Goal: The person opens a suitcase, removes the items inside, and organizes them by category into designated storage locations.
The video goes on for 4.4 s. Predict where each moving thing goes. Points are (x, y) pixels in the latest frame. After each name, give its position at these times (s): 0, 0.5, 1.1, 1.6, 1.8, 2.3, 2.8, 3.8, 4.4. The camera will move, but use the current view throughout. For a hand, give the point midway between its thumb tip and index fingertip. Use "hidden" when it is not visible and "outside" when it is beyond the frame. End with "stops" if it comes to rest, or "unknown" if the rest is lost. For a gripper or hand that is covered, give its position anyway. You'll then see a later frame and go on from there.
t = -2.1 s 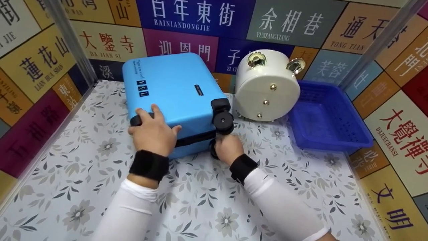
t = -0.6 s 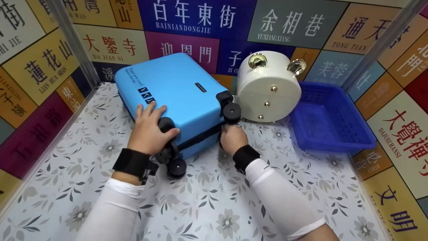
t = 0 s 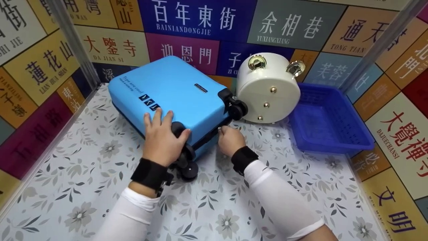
left hand: (185, 117) (185, 118) (186, 116) (194, 116) (194, 115) (194, 115) (212, 124) (210, 129) (179, 131)
right hand: (224, 130) (225, 130) (223, 132) (223, 134) (223, 135) (220, 137) (227, 133) (248, 121) (255, 122)

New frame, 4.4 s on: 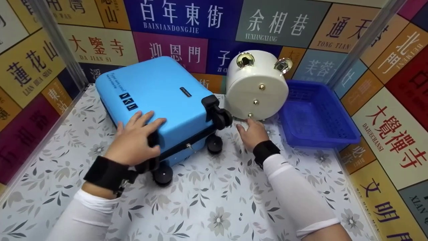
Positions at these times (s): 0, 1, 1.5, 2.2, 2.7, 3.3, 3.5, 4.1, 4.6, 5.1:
small blue wheeled suitcase: (156, 104) (152, 106) (151, 110) (143, 108) (143, 107) (141, 105) (141, 106) (141, 105) (144, 106) (145, 106)
left hand: (168, 129) (224, 121) (217, 136) (176, 140) (167, 129) (137, 130) (147, 126) (157, 120) (152, 123) (139, 120)

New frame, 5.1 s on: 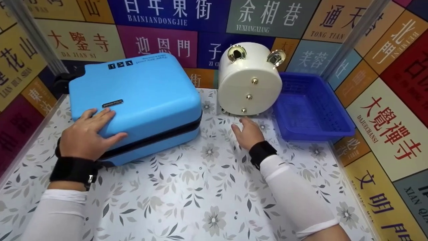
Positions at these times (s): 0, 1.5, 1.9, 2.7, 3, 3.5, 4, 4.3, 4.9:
small blue wheeled suitcase: (132, 105) (130, 106) (126, 108) (124, 109) (125, 108) (124, 107) (126, 107) (132, 109) (150, 110)
left hand: (127, 120) (207, 97) (200, 115) (187, 132) (180, 124) (123, 130) (87, 133) (98, 140) (130, 156)

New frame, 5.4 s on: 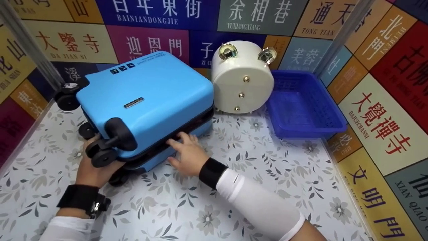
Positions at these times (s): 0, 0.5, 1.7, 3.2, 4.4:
small blue wheeled suitcase: (144, 110) (143, 109) (153, 110) (148, 102) (160, 100)
left hand: (124, 142) (102, 128) (118, 127) (140, 125) (126, 122)
right hand: (172, 146) (177, 144) (189, 142) (198, 130) (207, 124)

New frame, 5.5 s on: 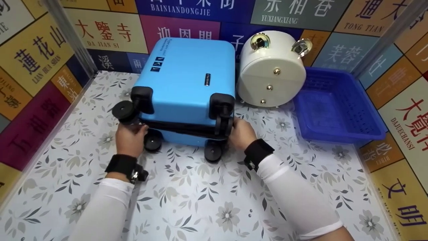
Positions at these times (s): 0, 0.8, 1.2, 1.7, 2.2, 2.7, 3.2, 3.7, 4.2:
left hand: (147, 120) (139, 112) (145, 113) (158, 114) (158, 112) (155, 109) (159, 113) (159, 117) (151, 107)
right hand: (232, 124) (239, 130) (237, 127) (240, 128) (239, 131) (237, 132) (237, 128) (236, 124) (236, 120)

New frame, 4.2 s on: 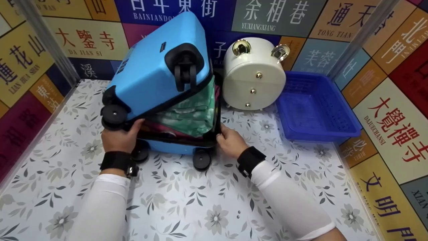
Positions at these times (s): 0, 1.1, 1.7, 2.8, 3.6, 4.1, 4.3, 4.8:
small blue wheeled suitcase: (165, 92) (148, 94) (132, 97) (129, 105) stops
folded green tie-dye garment: (187, 109) (187, 109) (187, 109) (187, 109) (187, 109) (187, 109) (187, 109) (176, 100)
left hand: (136, 114) (121, 113) (112, 119) (114, 124) (153, 112) (165, 108) (161, 102) (156, 98)
right hand: (222, 123) (220, 124) (220, 123) (222, 122) (224, 122) (230, 110) (224, 103) (214, 96)

